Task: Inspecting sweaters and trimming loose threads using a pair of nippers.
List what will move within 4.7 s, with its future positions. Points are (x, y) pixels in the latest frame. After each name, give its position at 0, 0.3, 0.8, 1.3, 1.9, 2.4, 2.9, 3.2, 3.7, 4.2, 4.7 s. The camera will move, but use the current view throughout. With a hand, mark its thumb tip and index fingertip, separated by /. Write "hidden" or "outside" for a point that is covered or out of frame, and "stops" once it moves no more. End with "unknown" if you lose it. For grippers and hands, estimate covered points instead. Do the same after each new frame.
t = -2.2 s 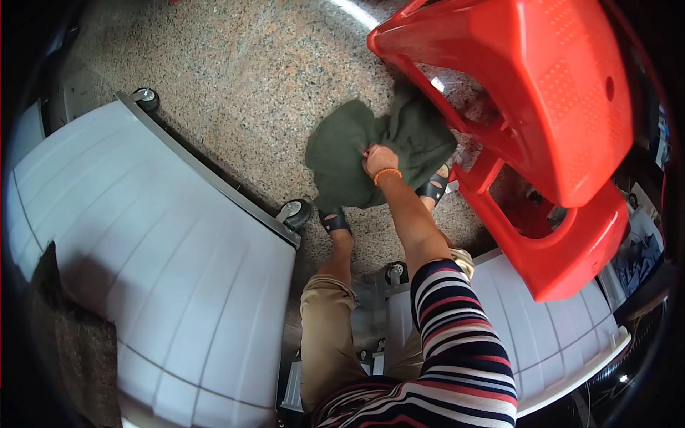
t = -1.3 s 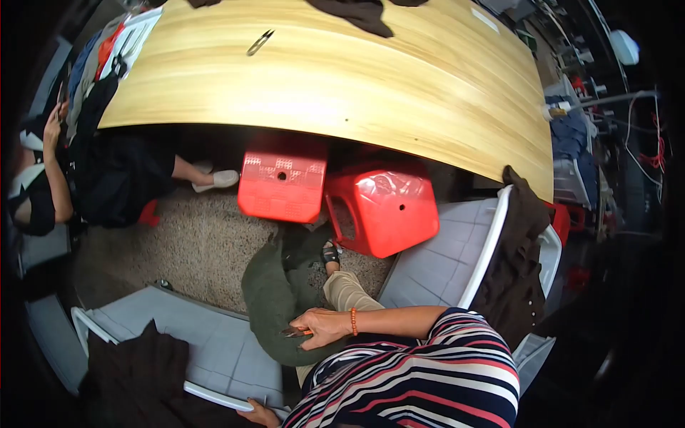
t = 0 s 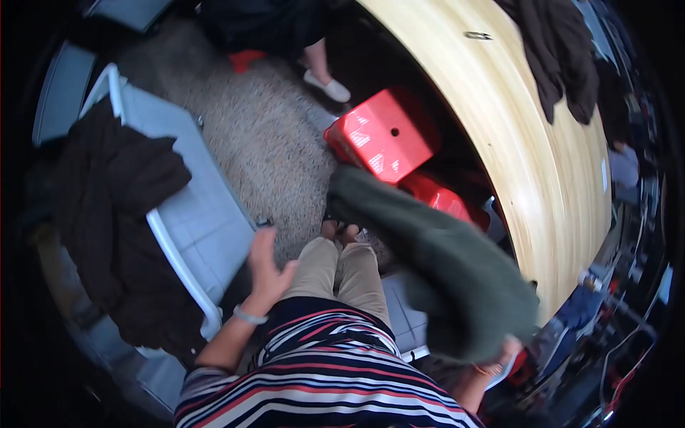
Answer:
green knit sweater: (455, 267) (523, 287) (521, 329) (512, 307) (561, 228) (511, 141) (542, 140) (537, 131) (519, 127) (531, 140) (522, 138)
orange-handled thread nippers: hidden hidden hidden hidden hidden (535, 214) (542, 221) (550, 223) (506, 185) (566, 170) (544, 169)
left hand: (288, 266)/(267, 235) (419, 247)/(420, 197) (375, 252)/(394, 242) (348, 254)/(363, 243) (597, 97)/(607, 101) (541, 148)/(559, 135) (486, 119)/(501, 118) (488, 181)/(508, 168) (464, 164)/(478, 157) (470, 108)/(465, 109) (466, 109)/(467, 103)
right hand: (463, 320)/(473, 304) (505, 327)/(517, 304) (528, 348)/(544, 314) (551, 365)/(570, 328) (605, 333)/(613, 318) (537, 218)/(541, 217) (541, 221)/(548, 218) (546, 216)/(555, 215) (506, 185)/(507, 170) (561, 164)/(554, 173) (539, 166)/(540, 176)

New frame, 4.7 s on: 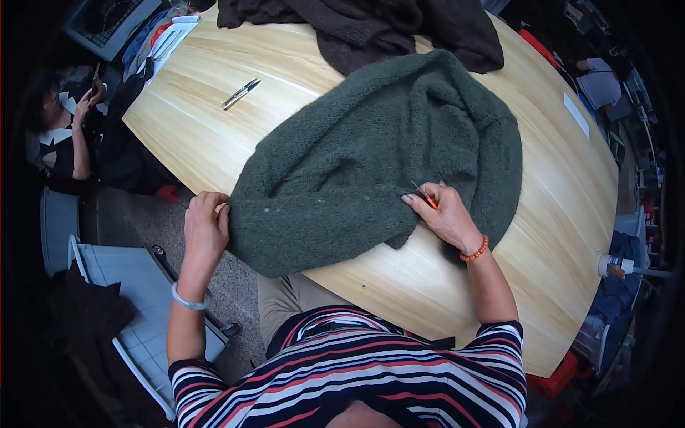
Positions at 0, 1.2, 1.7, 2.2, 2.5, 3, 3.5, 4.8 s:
green knit sweater: (369, 171) (425, 145) (472, 158) (438, 152) (420, 146) (377, 142) (310, 147) (63, 289)
orange-handled thread nippers: (425, 196) (558, 176) (558, 198) (536, 197) (543, 191) (536, 170) (375, 124) (30, 233)
left hand: (227, 209)/(225, 203) (255, 63)/(242, 39) (492, 172)/(508, 132) (377, 78)/(386, 73) (360, 94)/(363, 83) (277, 140)/(263, 118) (176, 134)/(184, 130) (70, 334)/(83, 259)
right hand: (408, 199)/(427, 208) (545, 180)/(543, 182) (537, 201)/(531, 204) (516, 202)/(538, 211) (525, 195)/(526, 198) (518, 162)/(524, 146) (375, 129)/(372, 95) (32, 251)/(32, 247)

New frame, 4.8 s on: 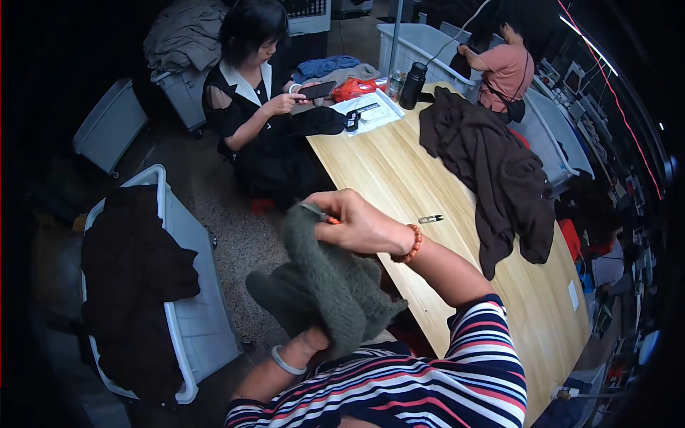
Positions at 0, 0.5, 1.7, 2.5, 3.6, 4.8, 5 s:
green knit sweater: (326, 289) (393, 218) (381, 41) (351, 60) (339, 81) stops
orange-handled thread nippers: (323, 216) hidden (476, 225) (462, 240) (427, 231) (351, 276) (365, 269)
large white wheeled bin: (166, 289) (166, 289) (166, 289) (166, 289) (166, 289) (155, 309) (164, 317)
left hand: (332, 333)/(351, 275) (405, 220)/(404, 205) (376, 9)/(378, 11) (357, 26)/(332, 27) (248, 265)/(237, 260) (211, 345)/(201, 344) (230, 336)/(217, 336)
right hand: (314, 234)/(297, 222) (400, 246)/(397, 227) (471, 213)/(465, 214) (454, 232)/(448, 234) (416, 229)/(411, 233) (339, 283)/(338, 286) (353, 278)/(352, 280)

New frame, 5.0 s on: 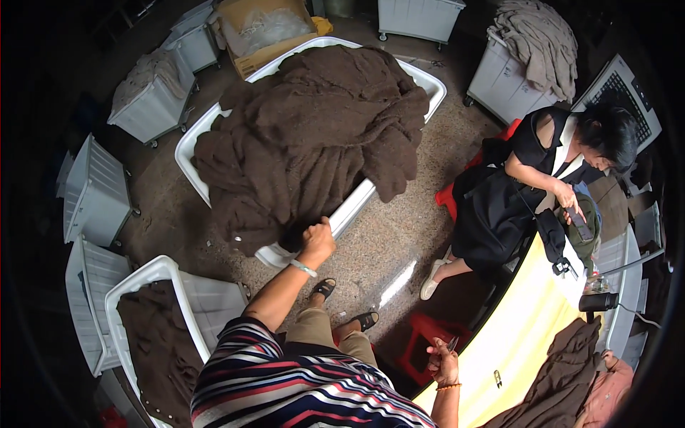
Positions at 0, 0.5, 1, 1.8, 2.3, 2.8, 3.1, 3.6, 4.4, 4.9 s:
orange-handled thread nippers: (451, 348) (447, 356) (418, 378) (377, 250) (376, 279) (416, 293) (382, 274) (370, 291) (360, 292) (366, 289)
large white wheeled bin: (308, 155) (311, 191) (320, 206) (325, 211) stops
brown cardigan with jeweled buttons: (321, 123) (321, 123) (321, 123) (324, 211) (329, 218) (329, 215) (333, 218) (333, 224) (333, 216) (335, 214)
left hand: (329, 238)/(323, 223) (401, 288)/(386, 255) (411, 320)/(414, 286) (257, 348)/(271, 345) (296, 246)/(312, 218) (324, 239)/(332, 249) (310, 285)/(328, 278) (270, 276)/(293, 273) (316, 276)/(321, 275) (316, 283)/(322, 270)
right hand: (440, 341)/(436, 339) (435, 350)/(431, 349) (410, 368)/(407, 367) (347, 236)/(386, 217) (368, 277)/(375, 279) (388, 294)/(409, 259) (354, 284)/(353, 282) (348, 285)/(349, 300) (340, 279)/(344, 302) (346, 279)/(347, 295)

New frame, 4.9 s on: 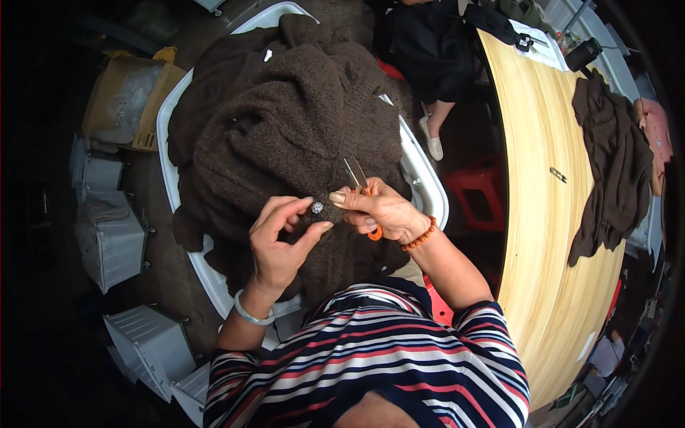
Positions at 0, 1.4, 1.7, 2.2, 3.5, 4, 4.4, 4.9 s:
orange-handled thread nippers: (361, 186) (366, 185) (364, 186) (366, 185) (383, 246) (407, 208) (409, 217) (384, 233)
brown cardigan with jeweled buttons: (300, 160) (305, 159) (304, 159) (304, 161) (310, 167) stops
left hand: (317, 224)/(309, 207) (316, 208)/(318, 202) (310, 210)/(311, 207) (297, 214)/(297, 211) (341, 234)/(351, 231) (331, 225)/(343, 225) (325, 221)/(337, 218) (335, 228)/(338, 230)
right hand: (335, 195)/(351, 208) (342, 190)/(346, 204) (339, 192)/(344, 206) (342, 190)/(346, 203) (361, 250)/(363, 224) (375, 216)/(372, 216) (377, 221)/(376, 215) (357, 233)/(357, 224)

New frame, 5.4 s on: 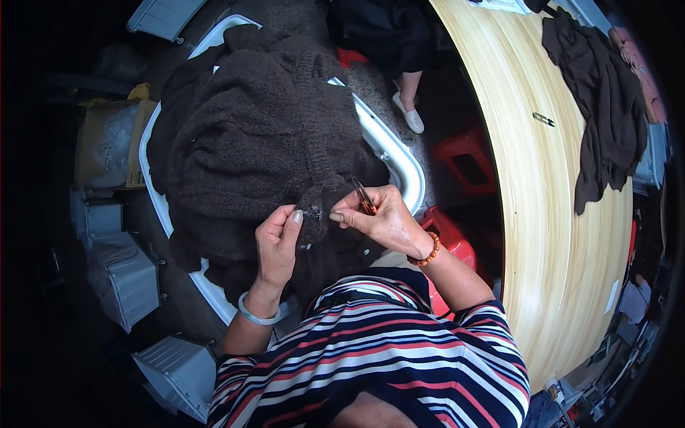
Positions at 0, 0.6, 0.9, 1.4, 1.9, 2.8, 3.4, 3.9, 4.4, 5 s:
orange-handled thread nippers: (365, 200) (364, 200) (364, 207) (350, 204) (317, 222) (326, 210) (351, 165) (359, 212) (345, 215) (359, 210)
left hand: (298, 213)/(305, 216) (310, 219)/(304, 196) (330, 228)/(331, 213) (298, 218)/(301, 213) (292, 218)/(291, 213) (293, 242)/(296, 215) (312, 246)/(317, 230) (307, 234)/(313, 223) (307, 229)/(316, 227) (327, 241)/(320, 205)
right hand: (337, 213)/(334, 214) (338, 217)/(338, 217) (339, 221)/(341, 222) (345, 227)/(348, 190) (329, 235)/(334, 222) (341, 215)/(324, 195) (335, 176)/(334, 175) (343, 224)/(334, 208) (335, 231)/(344, 223) (345, 228)/(351, 226)

